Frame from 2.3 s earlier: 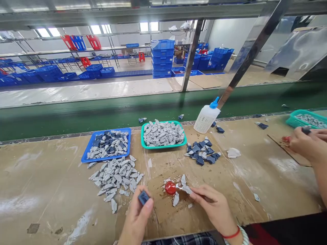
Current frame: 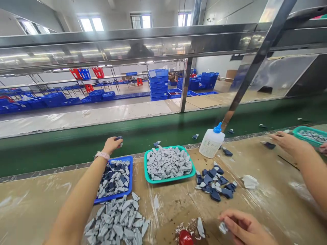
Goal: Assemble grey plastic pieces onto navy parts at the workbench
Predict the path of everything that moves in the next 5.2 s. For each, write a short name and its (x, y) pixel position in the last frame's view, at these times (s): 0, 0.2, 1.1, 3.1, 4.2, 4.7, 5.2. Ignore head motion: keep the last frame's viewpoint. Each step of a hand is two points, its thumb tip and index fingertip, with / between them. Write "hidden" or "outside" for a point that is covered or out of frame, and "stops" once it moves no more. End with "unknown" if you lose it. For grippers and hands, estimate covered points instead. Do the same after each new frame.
navy plastic part: (119, 139) (116, 150) outside hidden hidden hidden hidden
grey plastic piece: (223, 227) (221, 228) outside hidden hidden hidden hidden
navy plastic part: hidden hidden hidden (126, 151) outside hidden hidden
left hand: (125, 138)/(124, 140) (122, 152)/(121, 154) outside (129, 151)/(129, 149) outside unknown
right hand: (222, 221)/(218, 226) (227, 233)/(221, 234) outside unknown

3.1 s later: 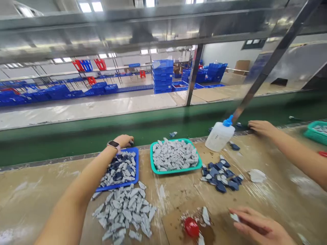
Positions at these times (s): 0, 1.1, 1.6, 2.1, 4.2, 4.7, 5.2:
navy plastic part: (131, 143) outside hidden hidden hidden hidden hidden
left hand: (134, 143)/(133, 141) outside/(220, 241) unknown

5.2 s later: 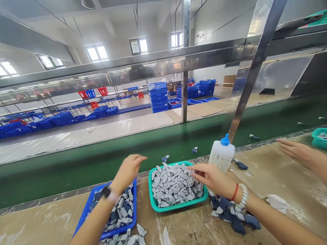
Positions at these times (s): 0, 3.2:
right hand: (191, 174)/(188, 174) outside

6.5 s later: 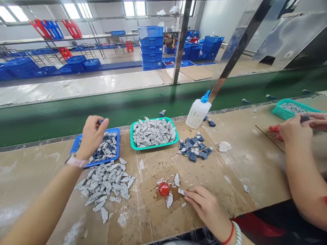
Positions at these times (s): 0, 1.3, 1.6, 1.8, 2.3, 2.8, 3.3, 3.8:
navy plastic part: hidden hidden hidden hidden (130, 114) (112, 110) (122, 213) (161, 212)
grey plastic piece: hidden hidden hidden hidden (176, 136) (187, 182) (184, 196) (167, 213)
right hand: (188, 196)/(180, 193) (173, 148)/(168, 146) (161, 133)/(163, 134) (158, 133)/(158, 134) (179, 136)/(181, 139) (192, 188)/(187, 186) (186, 199)/(182, 194) (175, 222)/(169, 223)

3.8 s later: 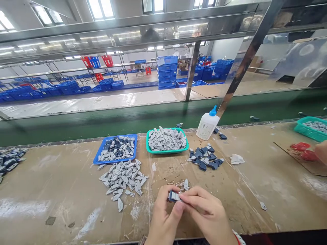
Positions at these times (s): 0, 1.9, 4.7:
left hand: (179, 198)/(180, 193) (151, 115)/(149, 115) (171, 124)/(170, 123)
right hand: (182, 204)/(177, 202) (201, 190)/(193, 184) (138, 185)/(138, 186)

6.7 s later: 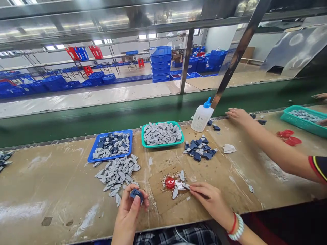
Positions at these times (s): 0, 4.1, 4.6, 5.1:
navy plastic part: hidden hidden (139, 119) (149, 189)
left hand: (140, 192)/(139, 189) (158, 114)/(157, 114) (143, 121)/(141, 121) (155, 193)/(155, 190)

